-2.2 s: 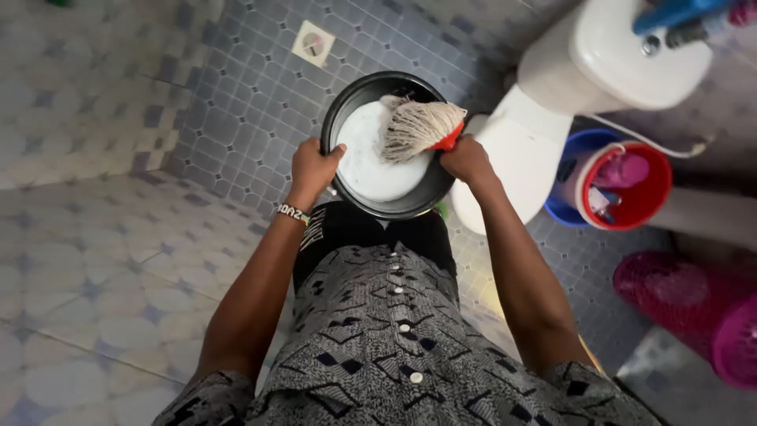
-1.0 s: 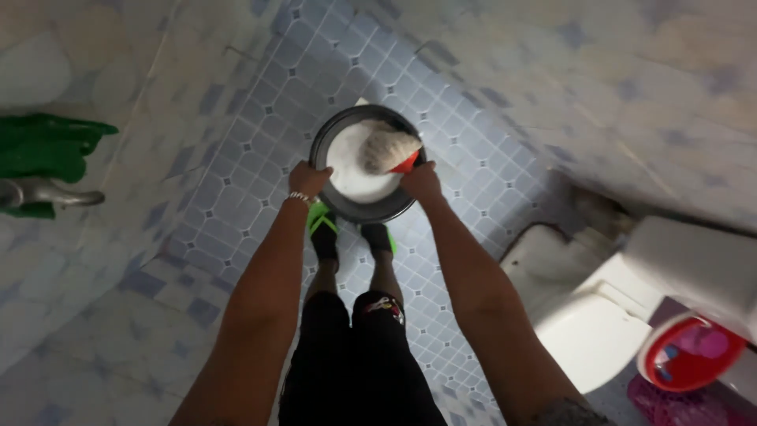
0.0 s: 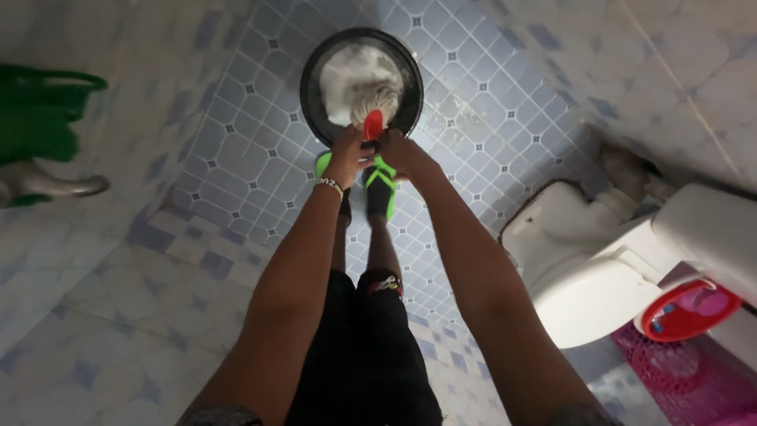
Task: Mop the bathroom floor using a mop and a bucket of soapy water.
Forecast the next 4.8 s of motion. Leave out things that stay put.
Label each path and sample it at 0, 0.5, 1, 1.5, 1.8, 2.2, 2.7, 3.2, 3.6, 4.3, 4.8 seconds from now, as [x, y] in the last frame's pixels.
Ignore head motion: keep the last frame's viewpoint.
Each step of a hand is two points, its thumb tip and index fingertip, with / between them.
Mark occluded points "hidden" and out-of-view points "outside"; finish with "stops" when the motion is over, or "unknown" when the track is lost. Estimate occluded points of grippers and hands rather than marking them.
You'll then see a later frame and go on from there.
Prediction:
string mop with wooden handle: [373, 125] [370, 87] [366, 101] [347, 101] [361, 90] [365, 100] [376, 85] [372, 111] [320, 276] outside outside
left hand: [361, 126]/[364, 126] [370, 110]/[365, 99] [358, 91]/[368, 92] [349, 109]/[361, 116] [366, 105]/[372, 111] [362, 111]/[371, 118] [400, 146]/[401, 136] [410, 201]/[416, 186] [405, 321]/[448, 304] outside outside
right hand: [384, 156]/[392, 137] [385, 142]/[386, 138] [356, 105]/[356, 102] [366, 136]/[359, 138] [375, 113]/[369, 127] [366, 116]/[366, 105] [420, 184]/[407, 164] outside/[441, 364] outside unknown

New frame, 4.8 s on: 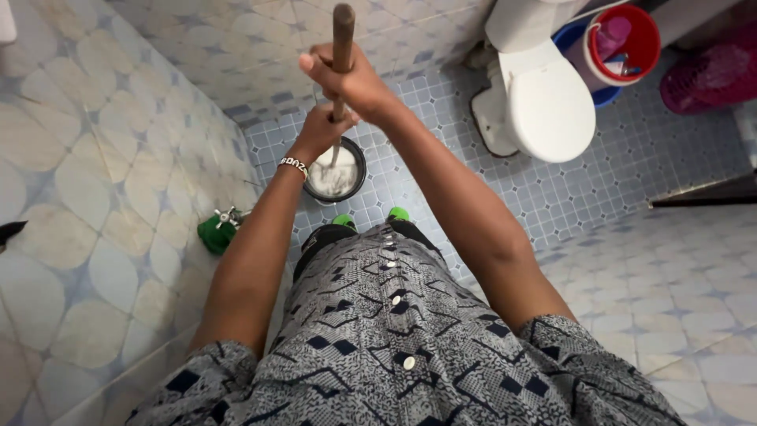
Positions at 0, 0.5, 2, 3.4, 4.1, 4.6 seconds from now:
string mop with wooden handle: [335, 157] [339, 163] [343, 152] [395, 104] [393, 198] [489, 207]
left hand: [357, 117]/[348, 125] [343, 132]/[343, 120] [356, 103]/[350, 98] [402, 101]/[393, 115] [461, 110]/[449, 123] [621, 94]/[590, 111]
right hand: [301, 60]/[331, 80] [309, 105]/[323, 111] [315, 67]/[345, 71] [402, 46]/[399, 68] [535, 47]/[518, 97] outside

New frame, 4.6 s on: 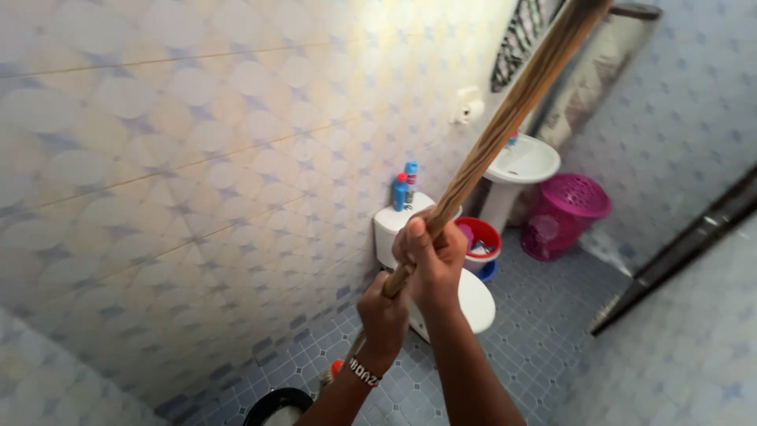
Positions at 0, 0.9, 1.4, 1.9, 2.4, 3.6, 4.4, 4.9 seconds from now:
string mop with wooden handle: [341, 368] [506, 381] [480, 340] [537, 298] [578, 282] [491, 311] [514, 369] [449, 345]
left hand: [403, 276]/[396, 289] [499, 369]/[497, 366] [507, 328]/[496, 323] [537, 309]/[530, 311] [575, 297]/[574, 298] [494, 283]/[481, 290] [480, 352]/[471, 360] [435, 314]/[419, 313]
right hand: [419, 224]/[414, 234] [497, 370]/[496, 385] [492, 356]/[479, 349] [501, 329]/[506, 326] [552, 306]/[552, 306] [443, 341]/[443, 340] [464, 406]/[462, 407] [412, 368]/[414, 369]

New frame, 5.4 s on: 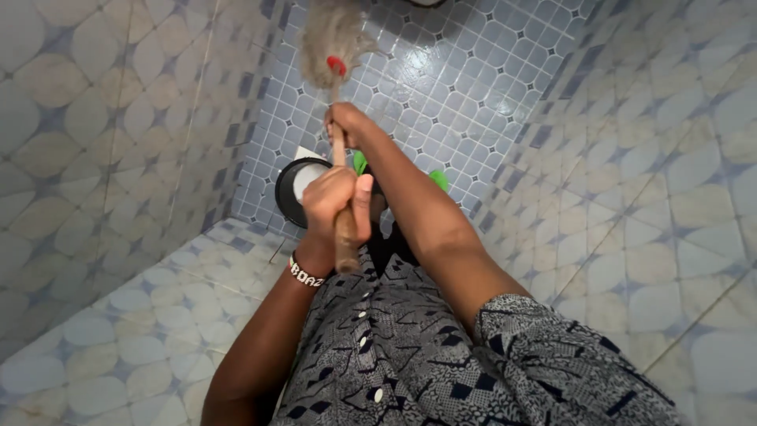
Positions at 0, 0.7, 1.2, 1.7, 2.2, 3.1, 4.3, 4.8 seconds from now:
string mop with wooden handle: [336, 66] [533, 140] [458, 128] [347, 174] [468, 160] outside outside outside
left hand: [364, 174]/[351, 199] [470, 214]/[457, 226] [505, 277]/[483, 288] [457, 275]/[439, 293] [520, 301]/[496, 308] [646, 89]/[622, 93] outside outside
right hand: [326, 119]/[327, 121] [470, 151]/[468, 153] [429, 145]/[427, 156] [352, 197]/[357, 202] [431, 175]/[435, 176] [556, 49]/[552, 56] outside outside

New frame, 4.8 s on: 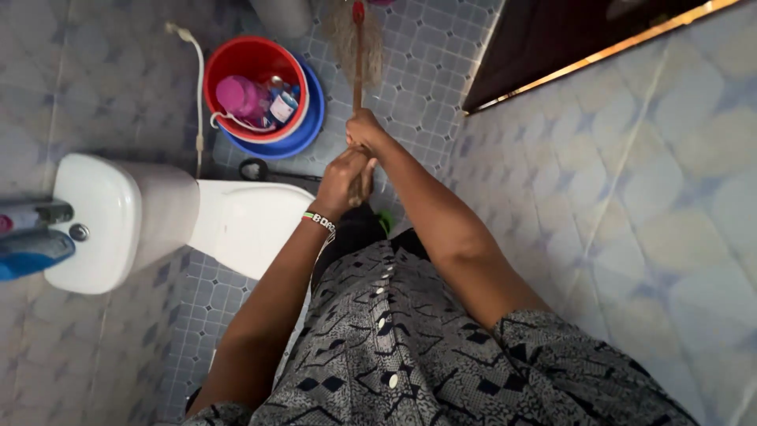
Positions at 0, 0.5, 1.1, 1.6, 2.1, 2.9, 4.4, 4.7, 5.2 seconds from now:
string mop with wooden handle: [358, 17] outside outside outside outside [441, 131] [372, 210] [328, 238] [402, 278]
left hand: [374, 160]/[368, 165] outside/[367, 16] outside outside [480, 60]/[460, 49] [468, 196]/[452, 213] [412, 304]/[400, 317] [430, 361]/[420, 360] [414, 394]/[399, 404]
right hand: [350, 123]/[348, 126] [345, 38]/[349, 42] outside outside [365, 55]/[369, 61] [430, 163]/[430, 168] [389, 213]/[392, 216] [358, 242]/[360, 243] [400, 254]/[398, 257]

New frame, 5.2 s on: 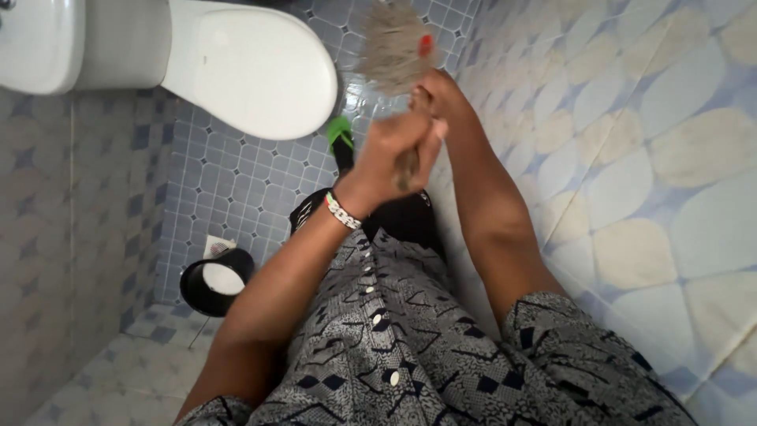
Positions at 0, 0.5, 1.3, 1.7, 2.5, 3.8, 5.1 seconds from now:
string mop with wooden handle: [423, 47] [396, 144] [241, 239] [258, 297] [311, 350] [113, 260] [306, 352]
left hand: [441, 125]/[418, 142] [354, 251]/[340, 257] [224, 379]/[207, 387] outside outside [125, 395]/[122, 400] outside
right hand: [416, 71]/[413, 77] [380, 153]/[380, 156] [254, 221]/[256, 227] [260, 266]/[264, 266] [303, 294]/[299, 296] [171, 250]/[170, 253] [296, 306]/[301, 310]

